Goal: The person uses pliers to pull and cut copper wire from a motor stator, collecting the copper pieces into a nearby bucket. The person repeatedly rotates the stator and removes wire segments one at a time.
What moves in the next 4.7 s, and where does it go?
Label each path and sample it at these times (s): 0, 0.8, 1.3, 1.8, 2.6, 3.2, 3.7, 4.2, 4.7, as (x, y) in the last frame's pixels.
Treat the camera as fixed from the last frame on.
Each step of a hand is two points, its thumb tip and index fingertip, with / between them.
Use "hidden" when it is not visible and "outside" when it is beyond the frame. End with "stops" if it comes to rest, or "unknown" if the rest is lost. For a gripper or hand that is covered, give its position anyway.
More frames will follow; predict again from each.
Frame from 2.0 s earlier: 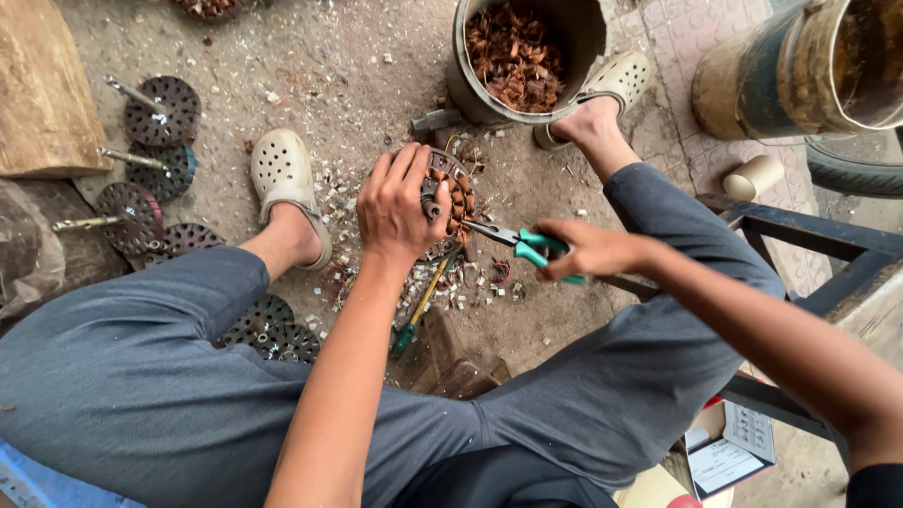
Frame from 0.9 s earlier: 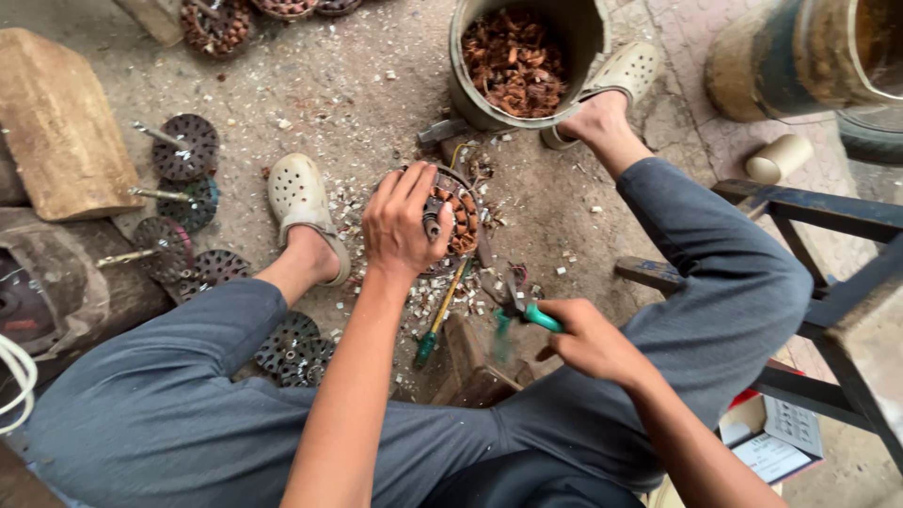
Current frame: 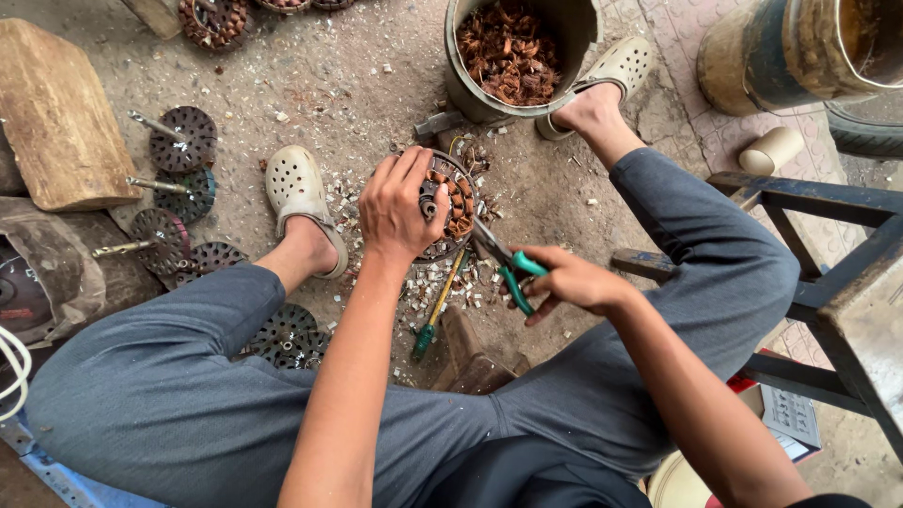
teal-handled needle-nose pliers: (509, 262) (517, 233) (570, 277) (583, 59) (497, 269) (504, 268) (501, 271) (499, 278) (503, 272)
small clump of copper wire: hidden (463, 236) (525, 275) (563, 7) hidden hidden hidden hidden hidden
right hand: (531, 292)/(505, 250) (551, 258)/(537, 225) (582, 295)/(569, 266) (578, 115)/(592, 67) (513, 289)/(491, 270) (508, 275)/(503, 279) (511, 277)/(501, 284) (500, 285)/(501, 300) (508, 280)/(499, 292)

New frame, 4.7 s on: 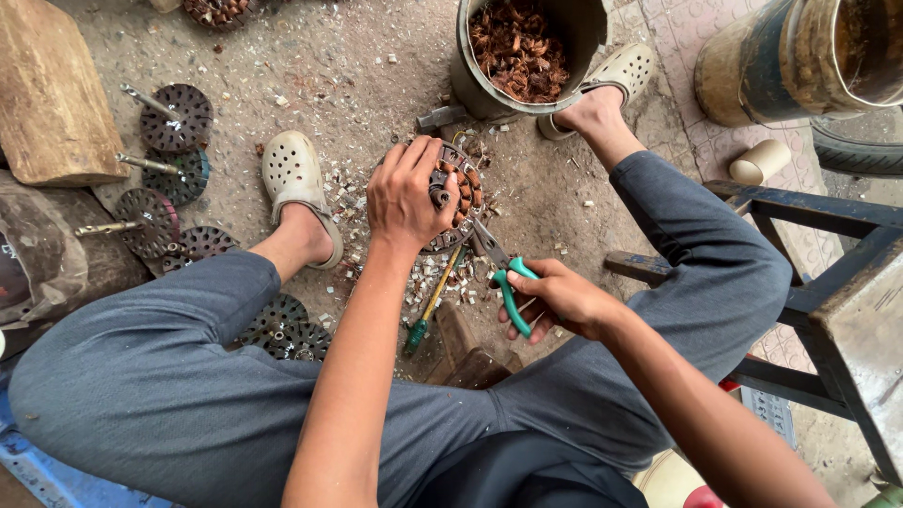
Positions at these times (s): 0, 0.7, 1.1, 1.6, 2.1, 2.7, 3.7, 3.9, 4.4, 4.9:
teal-handled needle-nose pliers: (505, 265) (506, 263) (508, 263) (513, 276) (501, 267) (508, 264) (499, 292) (497, 297) (508, 248) (499, 234)
round motor stator with copper coils: (439, 195) (439, 195) (439, 195) (435, 198) (435, 196) (434, 197) (396, 271) (444, 194) (444, 180) (443, 179)
left hand: (447, 175)/(432, 142) (447, 173)/(432, 143) (445, 173)/(431, 143) (442, 176)/(428, 145) (442, 175)/(426, 144) (440, 178)/(424, 147) (397, 252)/(383, 221) (451, 181)/(440, 144) (455, 159)/(440, 124) (449, 162)/(435, 127)
right hand: (510, 273)/(500, 286) (508, 269)/(509, 290) (511, 269)/(510, 287) (518, 287)/(506, 295) (507, 275)/(501, 290) (511, 271)/(505, 288) (491, 286)/(488, 254) (497, 328)/(488, 275) (519, 296)/(503, 232) (509, 281)/(485, 222)

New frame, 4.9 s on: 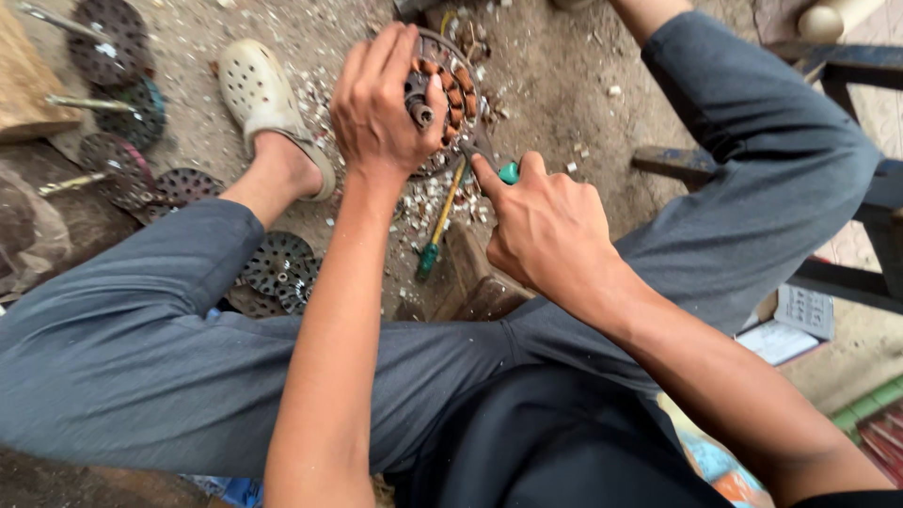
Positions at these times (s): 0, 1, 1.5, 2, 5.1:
teal-handled needle-nose pliers: (497, 169) (483, 219) (497, 198) (513, 233) (464, 213)
left hand: (428, 78)/(406, 29) (420, 69)/(405, 26) (425, 70)/(409, 44) (425, 71)/(408, 61) unknown
right hand: (511, 226)/(479, 154) (501, 264)/(467, 224) (506, 218)/(476, 210) (521, 248)/(513, 251) (492, 252)/(464, 178)

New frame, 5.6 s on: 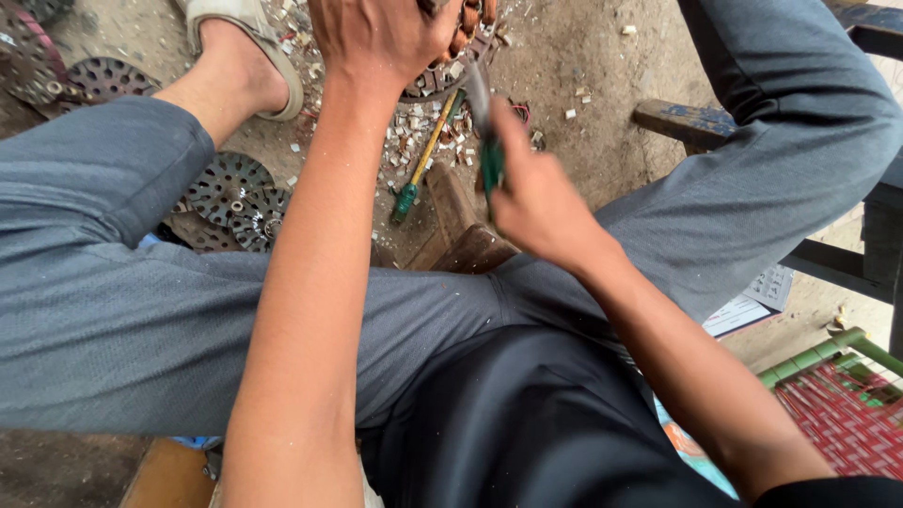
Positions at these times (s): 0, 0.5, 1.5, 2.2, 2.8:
teal-handled needle-nose pliers: (488, 138) (548, 156) (510, 155) (511, 139) (487, 145)
right hand: (507, 191)/(489, 115) (547, 202)/(546, 146) (513, 191)/(509, 119) (515, 162)/(520, 153) (478, 172)/(472, 181)

